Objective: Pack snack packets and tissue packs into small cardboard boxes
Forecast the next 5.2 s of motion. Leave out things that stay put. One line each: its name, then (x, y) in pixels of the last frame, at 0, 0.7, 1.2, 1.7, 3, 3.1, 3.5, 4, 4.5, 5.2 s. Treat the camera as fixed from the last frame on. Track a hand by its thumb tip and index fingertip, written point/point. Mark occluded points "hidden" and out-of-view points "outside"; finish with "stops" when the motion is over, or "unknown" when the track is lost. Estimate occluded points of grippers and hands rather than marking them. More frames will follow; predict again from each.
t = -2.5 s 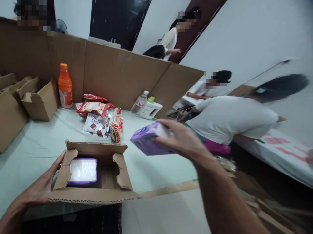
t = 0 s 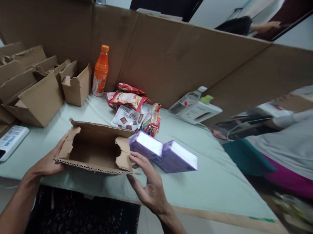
small cardboard box with taped flaps: (97, 148) (97, 152) (101, 152) (103, 153) (102, 158) (101, 155) (104, 154) (100, 162) (101, 154) (104, 151)
purple tissue pack: (178, 157) (178, 157) (178, 157) (178, 157) (178, 157) (178, 157) (178, 157) (178, 157) (178, 157) (153, 152)
purple tissue pack: (146, 146) (146, 146) (146, 146) (146, 146) (146, 146) (146, 146) (143, 139) (107, 148) (90, 145) (90, 144)
left hand: (74, 163)/(70, 130) (66, 164)/(73, 138) (62, 163)/(76, 153) (80, 168)/(78, 159) (77, 169)/(86, 146) (77, 167)/(88, 141) (79, 172)/(89, 139) (83, 175)/(80, 128) (80, 167)/(85, 150) (85, 165)/(86, 146)
right hand: (131, 173)/(128, 158) (103, 164)/(105, 167) (142, 193)/(136, 171) (130, 174)/(128, 176) (154, 169)/(146, 156) (160, 159)/(158, 146) (143, 148)/(143, 135) (117, 157)/(111, 135) (128, 148)/(123, 132) unknown

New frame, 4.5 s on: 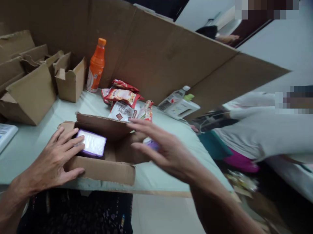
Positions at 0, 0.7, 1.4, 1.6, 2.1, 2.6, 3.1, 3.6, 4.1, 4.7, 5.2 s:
small cardboard box with taped flaps: (104, 151) (113, 151) (100, 154) (98, 154) (99, 151) (100, 154) (106, 148) (106, 147) (103, 144) (103, 140) (141, 170)
purple tissue pack: (151, 144) (137, 141) (125, 139) (121, 140) (110, 140) (114, 143) (114, 143) (114, 143) (114, 143) hidden hidden
purple tissue pack: (91, 143) (92, 141) (91, 143) (90, 143) (84, 140) (87, 139) (87, 139) (87, 139) (87, 139) hidden hidden
left hand: (82, 166)/(87, 148) (88, 163)/(88, 144) (91, 165)/(87, 147) (92, 164)/(86, 150) (87, 162)/(83, 145) (70, 158)/(61, 135) (71, 164)/(65, 137) (75, 171)/(84, 144) (79, 149)/(76, 125) (75, 142)/(85, 134) (98, 165)/(110, 151)

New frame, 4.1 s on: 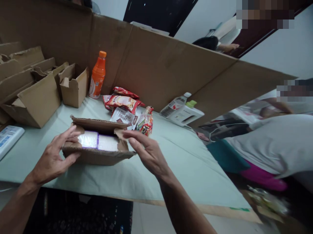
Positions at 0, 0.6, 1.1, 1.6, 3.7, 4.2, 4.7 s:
small cardboard box with taped flaps: (98, 143) (97, 141) (127, 168) (201, 142) (208, 127) stops
small brown cardboard box: (74, 86) (74, 86) (74, 86) (74, 86) (107, 144) (112, 140) (110, 143)
colorful clear snack bag: (145, 121) (145, 121) (145, 121) (145, 121) (145, 121) (153, 126) (149, 96)
left hand: (77, 149)/(76, 126) (74, 143)/(84, 135) (95, 165)/(106, 151) (107, 154)/(110, 147) (69, 152)/(77, 154) (83, 153)/(93, 153) (83, 152)/(89, 147)
right hand: (129, 137)/(121, 132) (107, 164)/(101, 137) (134, 192)/(121, 163) (208, 140)/(215, 142) (145, 139)/(152, 128) (154, 116)/(156, 113) (175, 131)/(164, 132)

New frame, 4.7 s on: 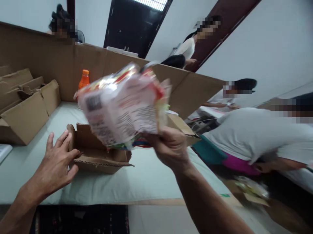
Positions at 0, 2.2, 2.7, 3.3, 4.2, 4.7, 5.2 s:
small brown cardboard box: (100, 151) (106, 145) (105, 141) (104, 138) (150, 143) (182, 146) (182, 146)
colorful clear snack bag: (122, 107) (105, 147) (105, 147) hidden hidden hidden hidden
small cardboard box with torn flaps: (23, 119) (23, 119) (23, 119) (23, 119) (23, 119) (23, 119) (55, 119)
left hand: (73, 161)/(79, 156) (79, 153)/(84, 144) (83, 145)/(83, 133) (81, 143)/(87, 139) (96, 159)/(97, 153) (33, 129)/(25, 117) (47, 133)/(49, 130)

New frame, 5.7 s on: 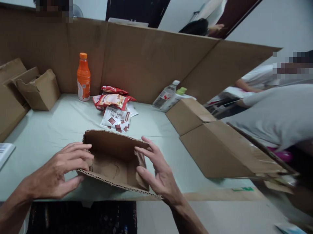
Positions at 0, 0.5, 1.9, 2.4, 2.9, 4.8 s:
small cardboard box with torn flaps: (116, 162) (119, 163) (111, 164) (109, 175) (106, 176) (117, 171)
red snack bag: (113, 101) (113, 101) hidden (100, 170) (99, 178) (112, 181)
white Super Meal packet: (116, 120) (116, 120) (116, 120) (116, 120) (116, 120) (119, 161)
left hand: (81, 171)/(91, 173) (83, 170)/(89, 169) (78, 171)/(81, 178) (72, 180)/(74, 189) (76, 184)/(88, 185) (76, 184)/(99, 180)
right hand: (138, 166)/(134, 148) (138, 152)/(139, 155) unknown

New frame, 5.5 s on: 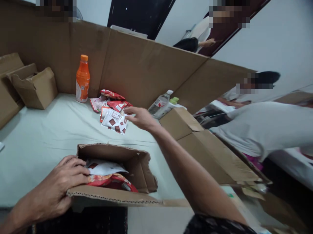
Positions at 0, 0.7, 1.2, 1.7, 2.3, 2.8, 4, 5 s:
small cardboard box with torn flaps: (113, 174) (117, 175) (114, 175) (115, 171) (111, 173) (116, 169) (127, 165) (167, 119)
white Super Meal packet: (115, 121) (141, 111) (107, 164) (109, 165) (109, 165) (109, 165) hidden hidden
left hand: (70, 192)/(95, 185) (68, 191)/(94, 188) (76, 188)/(92, 190) (69, 183)/(77, 169) (61, 178)/(65, 161) (82, 178)/(89, 158) (105, 158)/(113, 155) (105, 159)/(109, 155)
right hand: (127, 118)/(122, 114) (146, 124)/(140, 123) (126, 170)/(117, 174) (152, 166)/(139, 162) (142, 175)/(130, 172) (152, 156)/(141, 147) (142, 195)/(136, 167) (170, 123)/(176, 120)

